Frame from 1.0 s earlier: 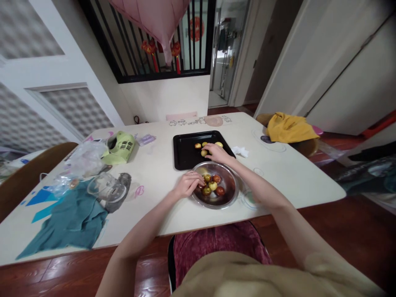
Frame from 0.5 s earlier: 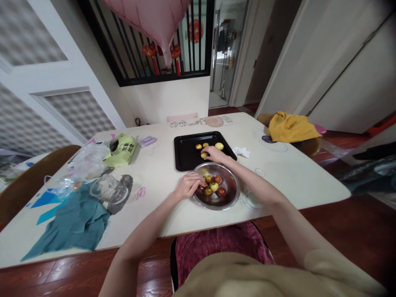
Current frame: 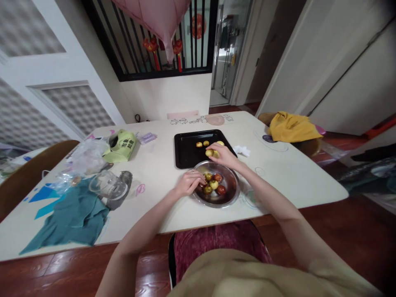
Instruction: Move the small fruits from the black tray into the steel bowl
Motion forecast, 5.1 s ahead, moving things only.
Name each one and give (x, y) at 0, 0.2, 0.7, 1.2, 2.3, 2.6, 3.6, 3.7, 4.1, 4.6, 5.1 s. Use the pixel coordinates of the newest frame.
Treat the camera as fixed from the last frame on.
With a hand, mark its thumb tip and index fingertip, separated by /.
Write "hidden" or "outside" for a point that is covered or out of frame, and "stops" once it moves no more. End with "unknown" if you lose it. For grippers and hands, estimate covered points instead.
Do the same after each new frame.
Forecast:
small yellow fruit: (209, 153) (218, 167) (223, 183) (222, 185) (223, 182) stops
small red-yellow fruit: (199, 144) (199, 144) (199, 144) (199, 144) (200, 145) (196, 145) (212, 192) (212, 193) stops
left hand: (200, 179)/(205, 186) (200, 179)/(206, 186) (199, 179)/(206, 186) (199, 179)/(205, 186) (199, 148)/(203, 145) (198, 150)/(200, 145) (215, 202)/(218, 193) (215, 202)/(217, 194) (215, 197)/(218, 195) (206, 178)/(208, 178) (200, 175)/(205, 178)
right hand: (209, 157)/(205, 152) (218, 171)/(212, 165) (224, 187)/(216, 182) (223, 184)/(219, 183) (230, 193)/(222, 190) (231, 193)/(223, 190) (231, 192)/(223, 191) (231, 192)/(224, 191) (231, 191)/(224, 191) (235, 189)/(225, 189) (210, 148)/(207, 146)

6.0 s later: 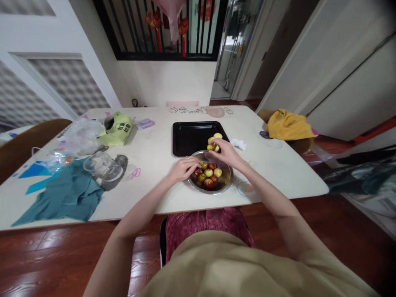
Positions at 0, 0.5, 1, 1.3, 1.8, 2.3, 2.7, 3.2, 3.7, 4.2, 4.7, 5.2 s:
small yellow-brown fruit: (217, 148) (221, 176) stops
pale yellow lemon: (211, 148) (211, 148) (211, 148) (211, 148) (211, 148) (211, 148) (211, 148) (210, 146) (206, 144) (206, 147) (211, 163) (212, 163)
left hand: (197, 166)/(202, 170) (197, 165)/(201, 170) (197, 165)/(201, 170) (196, 165)/(200, 170) (196, 165)/(200, 170) (196, 163)/(200, 168) (211, 150)/(215, 147) (209, 149)/(212, 145) (207, 150)/(208, 144) (203, 153)/(212, 147) (206, 169)/(214, 163) (212, 146)/(217, 142)
right hand: (210, 150)/(208, 147) (220, 180)/(214, 175) (222, 178)/(215, 173) (221, 175)/(215, 174) (221, 172)/(218, 172) (229, 176)/(220, 172) stops

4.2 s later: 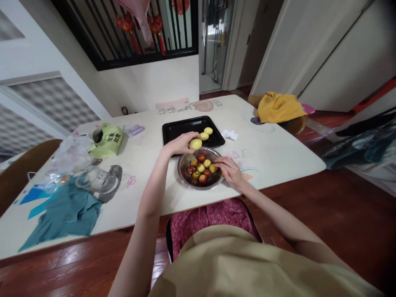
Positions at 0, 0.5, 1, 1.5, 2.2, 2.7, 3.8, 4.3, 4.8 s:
pale yellow lemon: (196, 144) (202, 159) stops
pale yellow lemon: (204, 136) (204, 136) (204, 136) (203, 136) (196, 143) (193, 166) stops
left hand: (194, 151)/(201, 143) (199, 165)/(206, 159) (203, 142)/(207, 137) (202, 139)/(206, 134) (196, 148)/(199, 141) (193, 171)/(195, 162) (193, 169)/(195, 161) (194, 165)/(198, 162) (193, 165)/(199, 162)
right hand: (221, 167)/(212, 167) (221, 168)/(212, 167) (220, 167)/(212, 167) (220, 167)/(212, 167) (220, 167)/(211, 167) (220, 167)/(212, 167) (221, 168)/(211, 168) (212, 138)/(208, 135) (209, 136)/(205, 131)

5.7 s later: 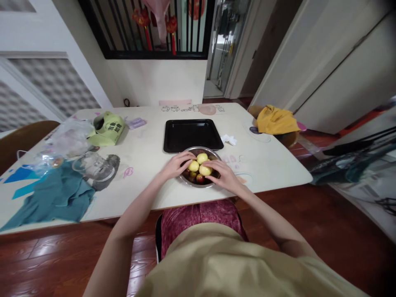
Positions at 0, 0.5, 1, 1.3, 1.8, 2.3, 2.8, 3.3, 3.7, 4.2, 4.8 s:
steel bowl: (200, 167) (200, 167) (200, 167) (200, 167) (200, 167) (199, 166) (200, 143) (198, 135) (198, 133) (202, 133) (207, 132)
pale yellow lemon: (202, 158) (202, 158) (202, 158) (202, 158) (202, 158) (202, 158) (203, 136) (187, 133) (185, 137) (173, 141) (173, 141)
pale yellow lemon: (194, 167) (194, 167) (194, 167) (194, 167) (194, 167) (193, 165) (192, 143) (186, 141) (188, 143) (182, 144) (182, 144)
pale yellow lemon: (205, 170) (205, 170) (205, 169) (205, 169) (205, 169) (205, 169) (205, 145) (194, 135) (193, 135) (172, 135) (172, 135)
left hand: (192, 162)/(198, 160) (192, 161)/(198, 160) (189, 159)/(196, 158) (185, 155)/(192, 153) (176, 147)/(178, 147) (180, 150)/(182, 153) (172, 144)/(177, 139) (181, 150)/(183, 142) (183, 151)/(185, 143) stops
right hand: (205, 175)/(201, 165) (205, 176)/(202, 165) (220, 166)/(213, 162) (221, 166)/(213, 162) (219, 175)/(212, 171) (215, 177)/(210, 183) (212, 152)/(213, 158) (207, 139)/(205, 141) (206, 131)/(206, 135) unknown

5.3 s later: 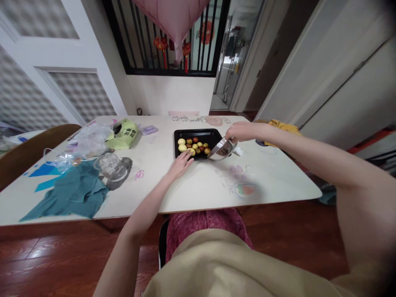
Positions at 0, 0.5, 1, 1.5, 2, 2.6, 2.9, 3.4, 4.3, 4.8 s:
steel bowl: (223, 148) (207, 185) stops
small orange-yellow fruit: (207, 151) (207, 151) (207, 151) (209, 151) (213, 154) (210, 178) (210, 178) (200, 181) (206, 183) (208, 178)
left hand: (193, 159)/(194, 153) (184, 152)/(193, 148) (189, 156)/(200, 154) (196, 169)/(202, 174) stops
right hand: (226, 142)/(230, 143) (230, 191)/(223, 195) (228, 164)/(220, 162) (207, 153)/(206, 149) (211, 157)/(208, 150) (209, 181)/(206, 177) (208, 183)/(206, 177) (208, 184)/(204, 178) (206, 187)/(200, 185) (206, 181)/(203, 177)

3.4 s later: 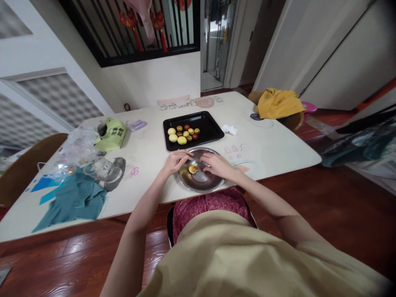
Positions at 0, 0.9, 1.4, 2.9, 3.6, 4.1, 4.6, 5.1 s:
small orange-yellow fruit: (193, 168) (200, 169) (202, 164) stops
small mottled brown-yellow fruit: (189, 138) (189, 138) (189, 138) (188, 135) (191, 166) (194, 168) stops
left hand: (188, 158)/(194, 162) (188, 158)/(194, 161) (188, 157)/(194, 161) (190, 140)/(191, 133) (191, 170)/(194, 166) (192, 171)/(194, 168) (190, 154)/(191, 154) (187, 154)/(189, 156)
right hand: (204, 170)/(199, 164) (202, 173)/(196, 172) (201, 167)/(198, 163) (223, 165)/(216, 160) (223, 165)/(214, 161) (222, 165)/(214, 162) (222, 149)/(216, 149) (196, 139)/(193, 136)

